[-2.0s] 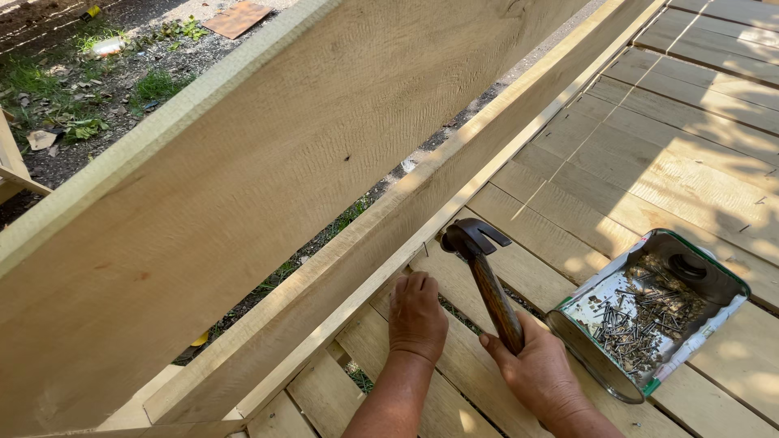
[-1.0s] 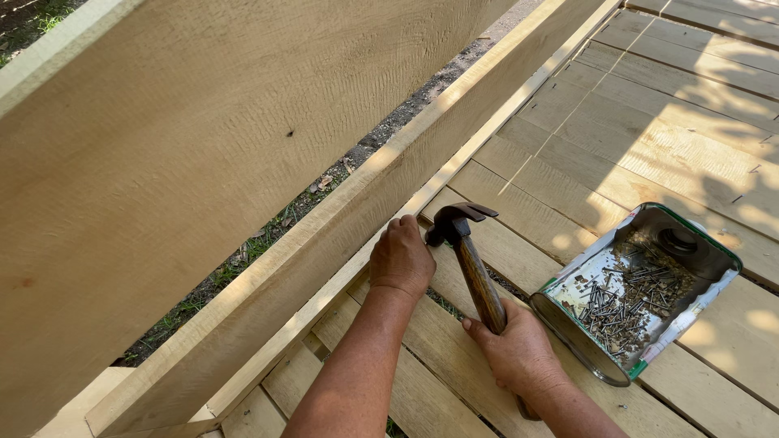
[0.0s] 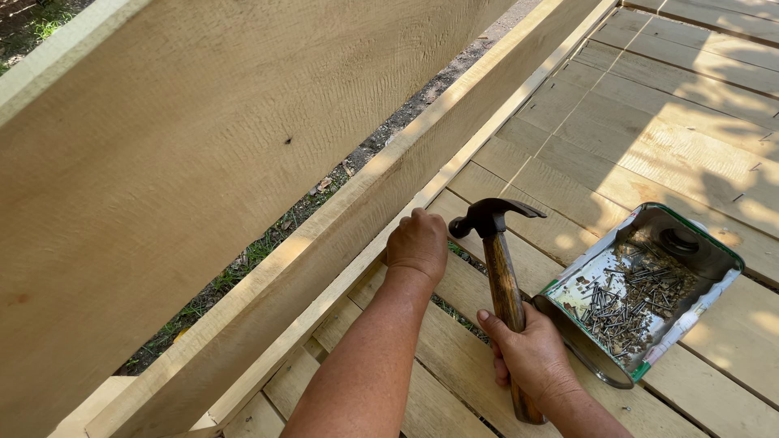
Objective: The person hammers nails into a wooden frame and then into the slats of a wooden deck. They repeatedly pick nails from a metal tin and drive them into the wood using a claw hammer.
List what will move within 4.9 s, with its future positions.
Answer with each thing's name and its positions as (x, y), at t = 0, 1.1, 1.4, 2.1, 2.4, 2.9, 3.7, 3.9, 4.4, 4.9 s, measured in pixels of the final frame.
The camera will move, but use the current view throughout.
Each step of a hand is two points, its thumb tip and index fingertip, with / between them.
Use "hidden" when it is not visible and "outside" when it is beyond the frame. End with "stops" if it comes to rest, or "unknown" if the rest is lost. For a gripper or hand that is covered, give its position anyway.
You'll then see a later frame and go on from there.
claw hammer with wooden handle: (500, 268) (493, 268) (494, 268) (495, 267) (496, 267) (496, 268) (494, 267) (487, 266) (458, 266) (459, 264)
small steel nail: hidden hidden (441, 238) (441, 239) (426, 240) (401, 242) (409, 236) stops
left hand: (433, 236)/(427, 235) (425, 248)/(423, 244) (451, 254)/(454, 250) (429, 250)/(436, 235) (402, 255)/(405, 233) (402, 239)/(405, 237) (408, 237)/(408, 236) stops
right hand: (479, 315)/(499, 335) (473, 317)/(491, 325) (476, 317)/(496, 328) (477, 315)/(495, 328) (478, 316)/(495, 329) (478, 316)/(497, 330) (476, 318)/(492, 326) (473, 325)/(493, 314) (457, 323)/(483, 328) (456, 322)/(476, 323)

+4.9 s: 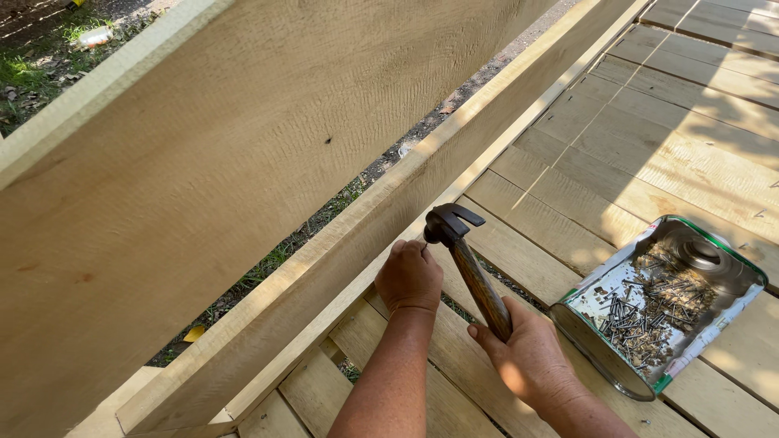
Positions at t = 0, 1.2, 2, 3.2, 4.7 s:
claw hammer with wooden handle: (472, 271) (467, 267) (486, 283) (496, 284) (498, 284)
left hand: (423, 245)/(422, 248) (444, 297)/(437, 269) (427, 281)/(435, 261) (448, 288)/(446, 254) (424, 278)/(435, 276)

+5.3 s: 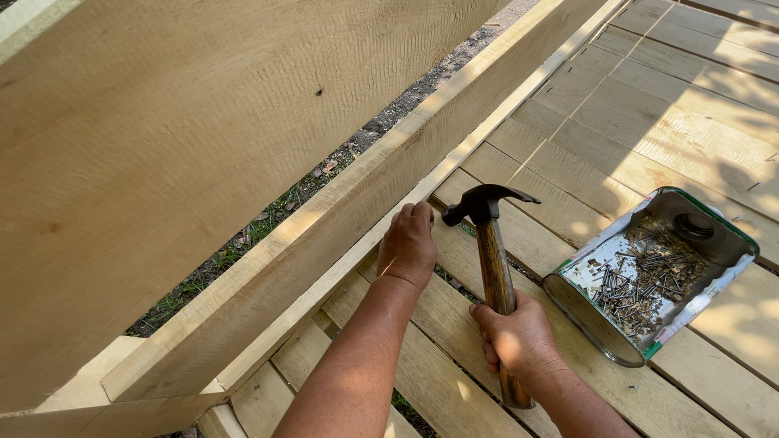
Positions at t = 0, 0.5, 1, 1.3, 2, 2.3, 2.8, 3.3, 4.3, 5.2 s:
claw hammer with wooden handle: (493, 255) (490, 257) (489, 257) (488, 258) (480, 255) (475, 245) (467, 249) (468, 243) (468, 245) (476, 244)
small steel nail: hidden (404, 225) (412, 220) (412, 220) (421, 221) stops
left hand: (425, 225)/(427, 221) (407, 222)/(410, 221) (410, 220)/(411, 219) (412, 219)/(412, 221) (422, 223)/(420, 224) (419, 221)/(416, 222) (420, 220)/(416, 225) (419, 218)/(416, 222) (426, 261)/(429, 259) (424, 261)/(430, 260)
right hand: (473, 306)/(487, 315) (469, 309)/(483, 315) (468, 309)/(484, 318) (468, 309)/(483, 316) (477, 310)/(496, 309) (470, 302)/(490, 298) (468, 302)/(492, 309) (473, 297)/(494, 297) (474, 299)/(496, 298) (473, 297)/(490, 293)

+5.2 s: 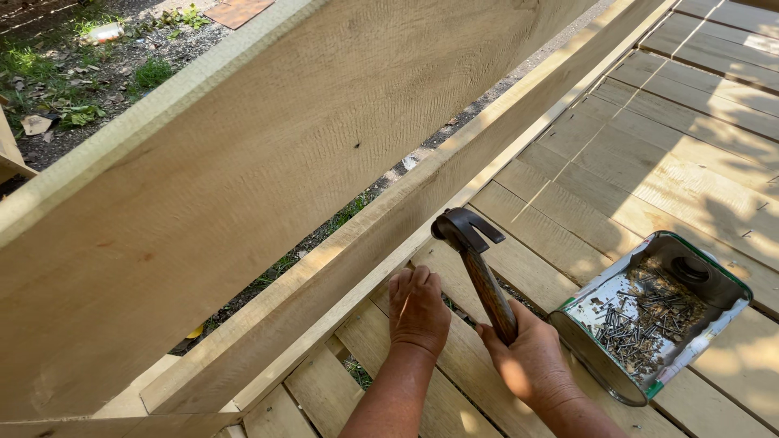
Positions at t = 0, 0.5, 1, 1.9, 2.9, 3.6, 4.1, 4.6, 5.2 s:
claw hammer with wooden handle: (482, 276) (483, 277) (490, 249) (490, 267) (490, 266) (479, 265) (468, 265) (495, 266) (513, 265)
small steel nail: hidden hidden hidden hidden hidden hidden (609, 281) (498, 257) (463, 246)
left hand: (432, 290)/(437, 290) (430, 290)/(434, 289) (556, 275)/(563, 268) (630, 303)/(638, 312) (626, 283)/(633, 270) (601, 288)/(610, 271) (600, 281)/(607, 271) (504, 259)/(501, 254) (463, 246)/(463, 245)
right hand: (479, 328)/(495, 325) (478, 330)/(493, 335) (514, 296)/(504, 302) (485, 316)/(497, 310) (485, 316)/(502, 309) (480, 320)/(494, 316) (470, 317)/(488, 310) (487, 324)/(489, 330) (483, 305)/(499, 322)

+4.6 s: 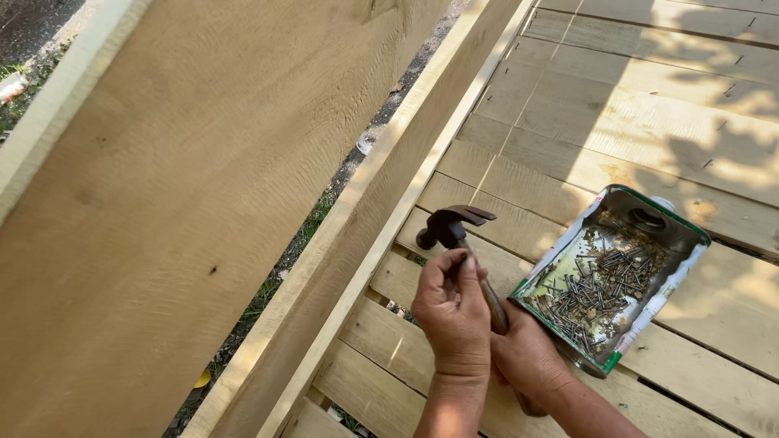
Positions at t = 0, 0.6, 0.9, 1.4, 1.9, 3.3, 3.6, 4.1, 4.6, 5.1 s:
claw hammer with wooden handle: (469, 255) (487, 250) (478, 245) (478, 248) (468, 256) (460, 258) (460, 253) (455, 253) (466, 250) (462, 248)
small steel nail: (464, 257) (427, 242) (412, 221) stops
left hand: (469, 259)/(466, 253) (432, 245)/(431, 244) (416, 222)/(417, 221) (417, 224)/(419, 224) (418, 228)/(419, 225) (418, 229)/(420, 231) (418, 231)/(419, 231) (420, 247)/(418, 247) stops
right hand: (474, 318)/(478, 321) (465, 300)/(485, 311) (458, 292)/(476, 301) (458, 298)/(478, 304) (462, 310)/(484, 308) (456, 308)/(481, 313) (460, 305)/(482, 307) (457, 307)/(482, 313) (456, 299)/(481, 303) (459, 300)/(481, 304)

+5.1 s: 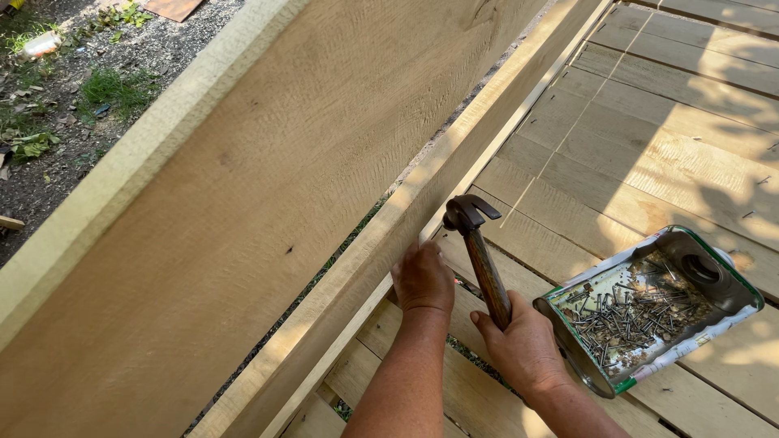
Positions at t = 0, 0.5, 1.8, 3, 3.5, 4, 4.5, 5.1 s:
claw hammer with wooden handle: (483, 264) (482, 265) (620, 315) (697, 340) (694, 332) (683, 311) (626, 282) (537, 244)
small steel nail: hidden hidden hidden hidden hidden (608, 283) (527, 239) (448, 220)
left hand: (438, 253)/(437, 254) (438, 253)/(437, 252) (561, 279)/(567, 276) (592, 306)/(598, 296) (601, 296)/(603, 285) (597, 293)/(603, 282) (531, 242)/(530, 233) (451, 222)/(451, 218)
right hand: (474, 315)/(495, 323) (474, 320)/(496, 329) (581, 374)/(599, 384) (649, 392)/(666, 413) (640, 380)/(661, 402) (629, 357)/(645, 379) (575, 328)/(592, 344) (495, 290)/(514, 304)

